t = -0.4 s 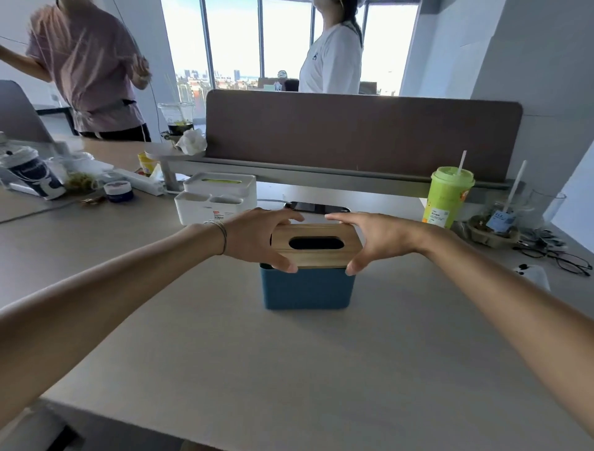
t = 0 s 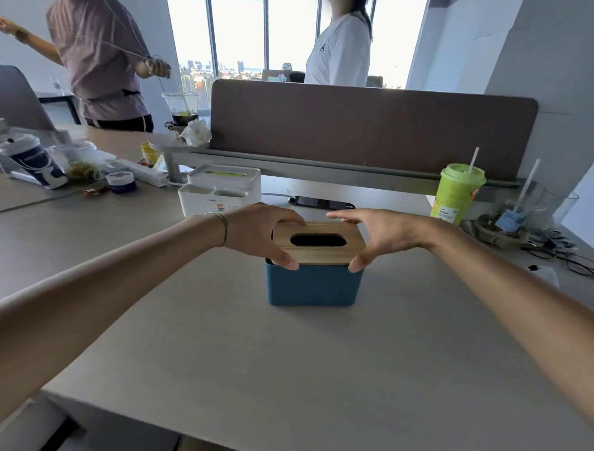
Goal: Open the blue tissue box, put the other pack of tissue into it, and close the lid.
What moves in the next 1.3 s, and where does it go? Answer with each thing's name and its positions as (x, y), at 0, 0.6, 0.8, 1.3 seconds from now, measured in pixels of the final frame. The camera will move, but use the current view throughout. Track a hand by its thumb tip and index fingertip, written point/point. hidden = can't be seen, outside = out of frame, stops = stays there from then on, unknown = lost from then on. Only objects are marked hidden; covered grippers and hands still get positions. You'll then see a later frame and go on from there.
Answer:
right hand: (349, 269)/(327, 213) (341, 269)/(322, 216) (340, 268)/(325, 220) (336, 267)/(323, 230)

